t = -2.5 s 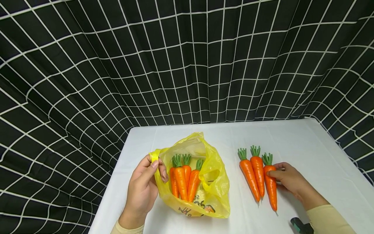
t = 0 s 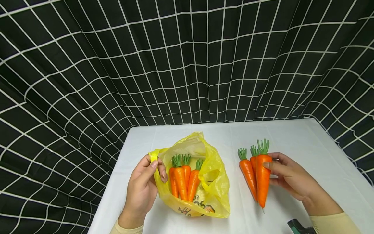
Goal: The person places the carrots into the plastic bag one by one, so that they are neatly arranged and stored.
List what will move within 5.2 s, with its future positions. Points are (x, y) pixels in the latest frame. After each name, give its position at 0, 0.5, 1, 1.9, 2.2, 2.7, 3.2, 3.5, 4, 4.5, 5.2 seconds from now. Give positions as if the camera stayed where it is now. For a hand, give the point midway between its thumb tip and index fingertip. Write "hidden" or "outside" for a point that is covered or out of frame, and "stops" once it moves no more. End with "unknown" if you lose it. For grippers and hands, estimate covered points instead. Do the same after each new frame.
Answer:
orange carrot with green top: (264, 176) (255, 179) (249, 182) (231, 189) (225, 189) (216, 186) (208, 177) (203, 176) (195, 180) (196, 176) (194, 174)
right hand: (267, 159) (258, 161) (252, 164) (232, 169) (226, 170) (217, 167) (211, 159) (207, 159) (199, 163) (199, 160) (198, 159)

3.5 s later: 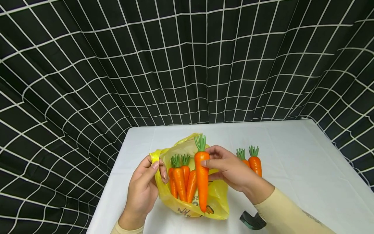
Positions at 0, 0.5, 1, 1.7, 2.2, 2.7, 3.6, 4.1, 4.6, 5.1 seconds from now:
orange carrot with green top: (202, 176) (194, 180) (195, 176) (193, 174) (186, 178) (187, 181) stops
right hand: (206, 159) (198, 163) (198, 160) (197, 160) (195, 163) (193, 163) (197, 158) (207, 152) (221, 149) (236, 149)

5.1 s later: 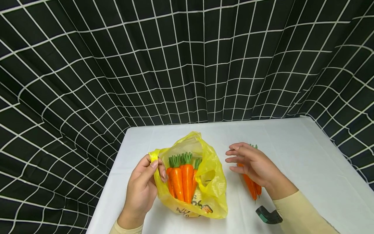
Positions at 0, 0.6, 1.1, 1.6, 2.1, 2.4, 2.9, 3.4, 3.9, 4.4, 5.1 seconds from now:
orange carrot with green top: (258, 187) (258, 187) (258, 187) (258, 187) (258, 187) (253, 169) (253, 169) (254, 169) (254, 171) (256, 173) (259, 171)
right hand: (235, 148) (253, 153) (265, 156) (270, 156) (265, 158) (261, 158) (260, 159) (258, 159) (259, 161) (260, 162) (263, 162)

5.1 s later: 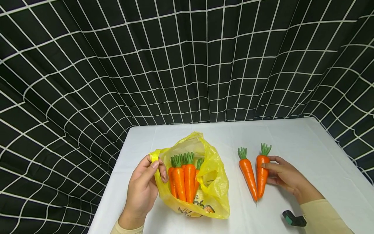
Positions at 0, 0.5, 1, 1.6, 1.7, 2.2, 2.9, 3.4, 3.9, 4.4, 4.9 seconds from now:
orange carrot with green top: (262, 172) (258, 172) (253, 170) (246, 171) (244, 172) (235, 174) (217, 177) (207, 179) (201, 177) (194, 173) (188, 172)
right hand: (265, 163) (261, 159) (256, 156) (248, 156) (247, 157) (238, 158) (220, 160) (209, 162) (202, 160) (196, 157) (191, 158)

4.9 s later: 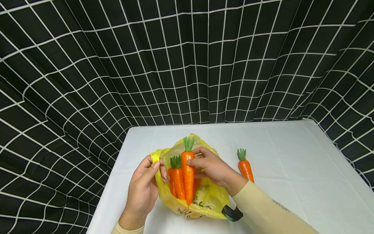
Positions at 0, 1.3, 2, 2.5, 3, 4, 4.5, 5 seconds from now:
orange carrot with green top: (188, 173) (185, 176) (178, 177) stops
right hand: (191, 159) (189, 166) (190, 163) (196, 159) (206, 153) (225, 148) (234, 152) (249, 156)

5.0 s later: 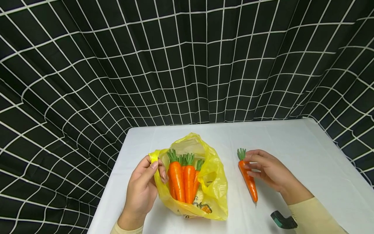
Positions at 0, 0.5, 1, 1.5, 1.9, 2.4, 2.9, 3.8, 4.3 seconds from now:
orange carrot with green top: (248, 177) (248, 177) (248, 177) (246, 174) (247, 175) (250, 174) (251, 172) (245, 166) (245, 164)
right hand: (249, 155) (259, 159) (257, 162) (249, 162) (248, 163) (249, 164) (249, 162) (245, 155) (244, 153)

